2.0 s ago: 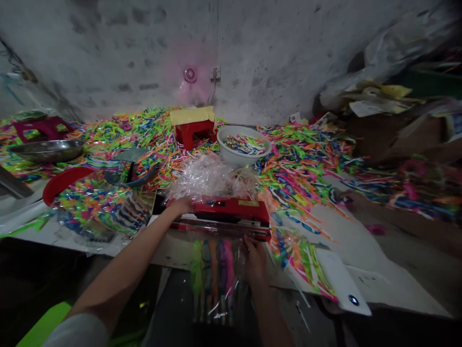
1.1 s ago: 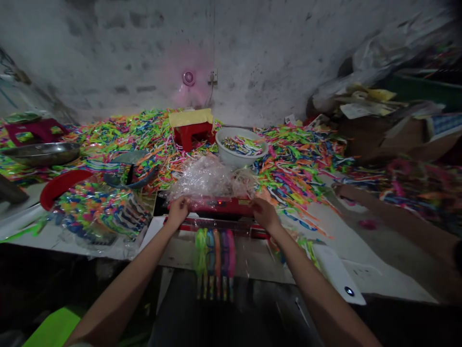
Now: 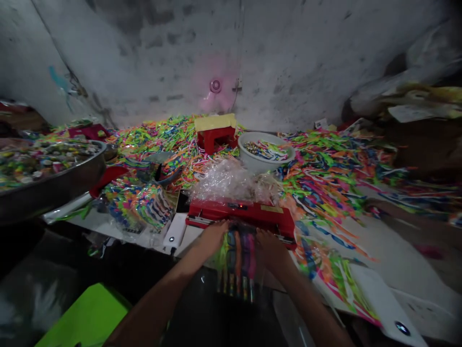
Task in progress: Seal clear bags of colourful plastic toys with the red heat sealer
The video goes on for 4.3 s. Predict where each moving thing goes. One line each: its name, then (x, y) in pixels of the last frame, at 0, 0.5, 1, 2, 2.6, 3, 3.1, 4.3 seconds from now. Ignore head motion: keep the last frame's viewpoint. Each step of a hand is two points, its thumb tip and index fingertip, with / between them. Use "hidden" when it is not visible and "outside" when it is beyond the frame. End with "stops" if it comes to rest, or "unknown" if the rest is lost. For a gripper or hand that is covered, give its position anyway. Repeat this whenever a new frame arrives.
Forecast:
clear bag of green, blue, orange and pink toys: (237, 257) (237, 256) (234, 262) (235, 267) (237, 270) (237, 273) (234, 276) (223, 288)
left hand: (225, 231)/(233, 223) (229, 228)/(234, 226) (224, 217)/(224, 221) (215, 210)/(215, 213) (226, 206)/(221, 209) (231, 234)/(225, 221) (215, 221)/(214, 219) (190, 275)/(192, 284)
right hand: (263, 244)/(252, 234) (260, 241)/(252, 232) (254, 234)/(246, 226) (253, 232)/(246, 228) (254, 220)/(249, 220) (227, 230)/(228, 228) (226, 230)/(226, 223) (245, 281)/(243, 268)

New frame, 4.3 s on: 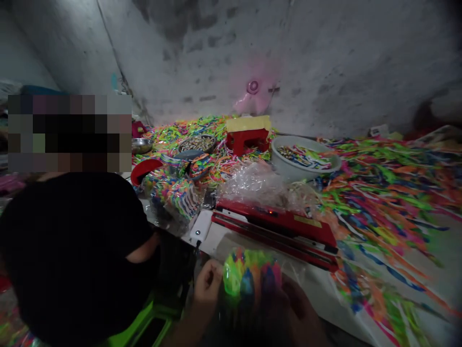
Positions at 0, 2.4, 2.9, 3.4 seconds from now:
clear bag of white-striped toys with label: hidden (220, 211) (223, 243) (231, 286)
right hand: (276, 289)/(272, 275) (217, 267)/(218, 273) (247, 232)/(245, 222) (301, 278)/(293, 283)

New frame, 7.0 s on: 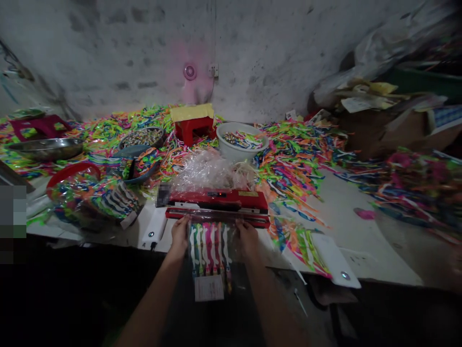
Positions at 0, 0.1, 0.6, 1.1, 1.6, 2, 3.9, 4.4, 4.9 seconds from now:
clear bag of white-striped toys with label: (211, 254) (213, 254) (217, 255) (217, 254) (217, 254) (217, 253) (200, 243) (207, 248) (214, 253)
left hand: (193, 215)/(189, 217) (196, 214)/(192, 217) (194, 216)/(188, 219) (194, 201)/(188, 200) (195, 198)/(196, 198) (196, 221)/(206, 214) (199, 223)/(204, 215) (116, 261)/(108, 255) (171, 271)/(179, 267)

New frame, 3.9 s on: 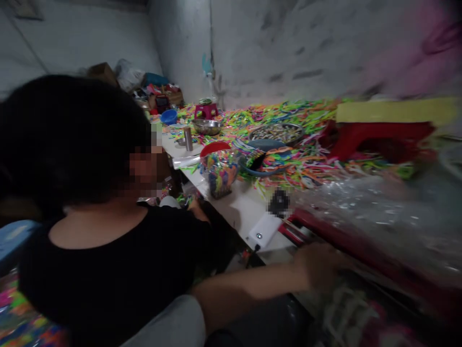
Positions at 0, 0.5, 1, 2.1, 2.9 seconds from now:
clear bag of white-striped toys with label: (365, 316) (371, 332) outside outside (367, 343)
red heat sealer: (368, 260) (368, 260) (368, 260) (399, 279) (402, 283)
left hand: (343, 271)/(356, 267) (228, 227)/(222, 217) (294, 299)/(300, 301) (350, 234)/(359, 236) (355, 245)/(370, 245)

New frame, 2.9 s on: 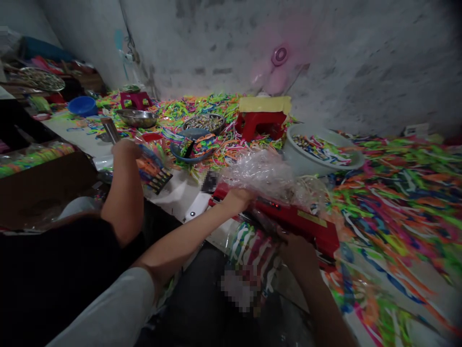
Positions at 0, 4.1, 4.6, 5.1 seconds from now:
clear bag of white-striped toys with label: (253, 260) (172, 184) stops
red heat sealer: (273, 216) (248, 209) stops
left hand: (248, 201)/(256, 198) (115, 229)/(121, 209) (173, 309)/(183, 280) (147, 302)/(166, 287)

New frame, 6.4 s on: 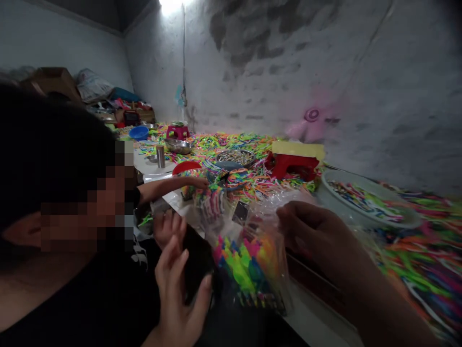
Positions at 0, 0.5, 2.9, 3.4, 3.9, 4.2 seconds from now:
clear bag of neon yellow, blue and orange toys: (247, 265) outside (291, 329) (295, 325) (288, 308) (292, 308)
left hand: (204, 267)/(189, 241) (269, 292)/(278, 304) (271, 248)/(284, 259) (277, 257)/(275, 257) unknown
right hand: (274, 206)/(286, 232) outside (359, 314)/(347, 321) (371, 307)/(353, 316) (347, 304)/(339, 310) (354, 304)/(353, 315)

